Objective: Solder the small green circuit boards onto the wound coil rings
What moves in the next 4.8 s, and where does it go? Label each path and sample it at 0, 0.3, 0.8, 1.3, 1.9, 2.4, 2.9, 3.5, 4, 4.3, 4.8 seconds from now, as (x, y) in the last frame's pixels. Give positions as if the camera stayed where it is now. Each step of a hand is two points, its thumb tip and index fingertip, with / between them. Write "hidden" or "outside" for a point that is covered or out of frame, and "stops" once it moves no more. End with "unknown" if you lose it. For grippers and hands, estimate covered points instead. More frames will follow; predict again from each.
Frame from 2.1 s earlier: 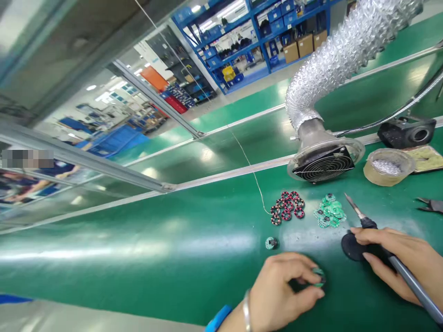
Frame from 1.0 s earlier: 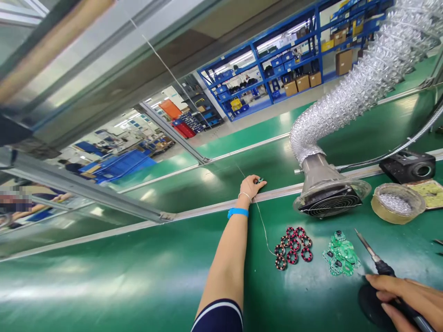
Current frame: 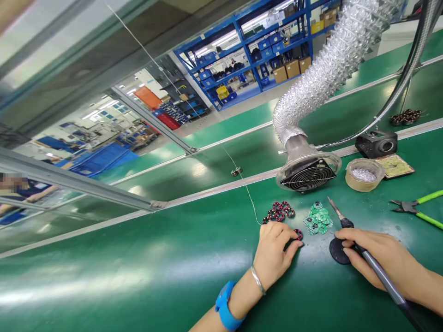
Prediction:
soldering iron: (365, 255) (365, 254) (368, 254) (366, 257) (363, 251) (360, 254) (363, 253) (370, 263) (372, 263) (375, 259) (371, 253)
wound coil ring: (298, 234) (298, 236) (338, 247) (341, 252) (339, 247) (340, 250) (340, 249) hidden hidden hidden (342, 252)
small green circuit board: hidden hidden hidden hidden hidden (308, 222) (307, 230) (332, 243) (335, 243) (338, 244) (341, 252)
left hand: (299, 242)/(296, 238) (292, 247)/(302, 231) (344, 255)/(337, 248) (336, 253)/(340, 256) (334, 254)/(342, 260) (306, 224)/(309, 219) (310, 233)/(310, 228) (330, 241)/(327, 235) (337, 245)/(335, 254) (341, 245)/(339, 255) (338, 269)/(356, 272)
right hand: (351, 246)/(336, 238) (352, 247)/(336, 239) (363, 251)/(339, 239) (354, 251)/(340, 246) (353, 252)/(338, 242) (351, 255)/(338, 248) (356, 256)/(338, 244) (349, 254)/(338, 249) (349, 255)/(336, 250) (357, 256)/(340, 249) (351, 253)/(343, 246)

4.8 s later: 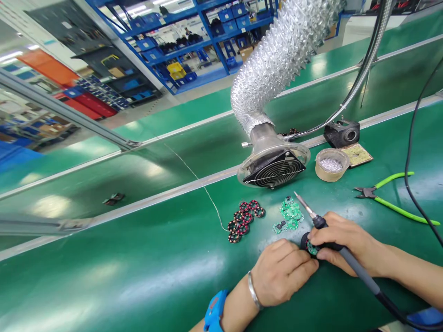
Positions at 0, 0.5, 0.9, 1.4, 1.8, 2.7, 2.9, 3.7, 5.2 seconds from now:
soldering iron: (339, 247) (335, 250) (332, 254) (338, 261) (338, 262) (363, 277) (363, 277) (366, 272) (357, 237)
left hand: (309, 270)/(326, 269) (297, 251)/(301, 252) (304, 252)/(306, 256) stops
right hand: (321, 249)/(314, 244) (318, 251)/(307, 250) (321, 254)/(303, 252) (326, 259)/(306, 255) (326, 260)/(306, 256) (347, 273)/(332, 272) (348, 273)/(331, 272) (355, 270)/(337, 263) (330, 227)/(320, 216)

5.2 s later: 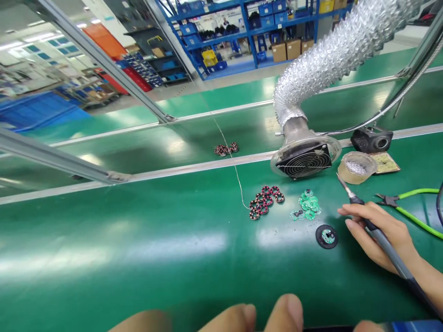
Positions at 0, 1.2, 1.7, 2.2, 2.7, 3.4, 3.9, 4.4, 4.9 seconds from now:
soldering iron: (377, 235) (377, 226) (380, 227) (391, 232) (399, 279) (384, 278) (386, 278) (389, 275) (384, 277)
solder wire: (235, 168) (235, 168) (235, 168) (203, 189) (260, 158) (253, 161) stops
right hand: (349, 223)/(342, 210) (355, 219)/(346, 211) (358, 219)/(348, 209) (363, 218)/(355, 203) (393, 279)/(377, 266) (377, 277)/(360, 270) (377, 272)/(359, 265) (379, 269)/(363, 263) (374, 272)/(359, 268)

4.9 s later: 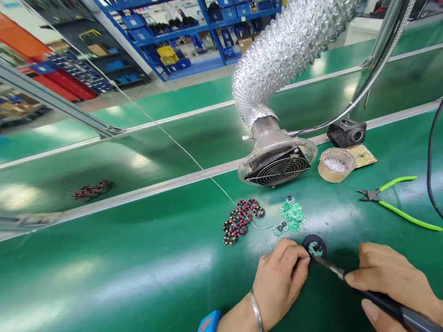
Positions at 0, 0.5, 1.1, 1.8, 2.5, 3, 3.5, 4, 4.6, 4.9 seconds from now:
soldering iron: (381, 299) (382, 298) (382, 283) (378, 301) (383, 266) (341, 256) (343, 264) (343, 274) (373, 278) (372, 277)
right hand: (369, 291)/(353, 293) (368, 289)/(352, 288) (371, 281)/(352, 270) (365, 294)/(348, 292) (364, 265)/(346, 250) (320, 247)/(306, 245) (324, 252)/(308, 252) (325, 263)/(306, 261) (360, 276)/(343, 274) (355, 272)/(342, 278)

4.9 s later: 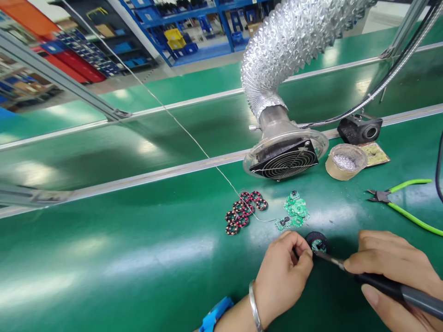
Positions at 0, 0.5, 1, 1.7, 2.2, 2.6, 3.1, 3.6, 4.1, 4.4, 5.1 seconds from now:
soldering iron: (381, 282) (388, 276) (363, 256) (352, 264) (353, 274) (351, 274) (378, 278) (380, 292) (381, 296) (385, 279) (385, 298)
left hand: (310, 253)/(308, 262) (311, 253)/(308, 262) (324, 260)/(318, 244) (312, 253)/(311, 260) (307, 255)/(308, 265) (307, 255)/(308, 266) (306, 254)/(307, 265) stops
right hand: (361, 275)/(348, 280) (370, 275)/(349, 265) (332, 243)/(325, 241) (326, 251)/(315, 248) (331, 261)/(313, 257) (328, 264)/(312, 259) (353, 266)/(331, 249) (367, 285)/(348, 286) (369, 287)/(350, 289) (368, 273)/(345, 263) (368, 286)/(348, 292)

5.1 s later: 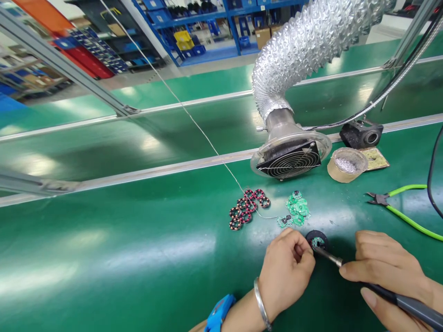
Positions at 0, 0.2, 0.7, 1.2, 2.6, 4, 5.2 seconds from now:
soldering iron: (381, 290) (379, 290) (382, 287) (380, 273) (399, 219) (359, 257) (350, 253)
left hand: (303, 253)/(308, 260) (304, 254)/(308, 261) (303, 253)/(307, 260) (303, 253)/(308, 260) (302, 254)/(309, 261) (313, 252)/(318, 249) (320, 262)/(314, 263)
right hand: (365, 280)/(347, 284) (365, 280)/(344, 282) (368, 279)/(348, 280) (366, 276)/(348, 267) (368, 198)/(363, 182) (335, 251)/(324, 240) (330, 249)/(320, 235)

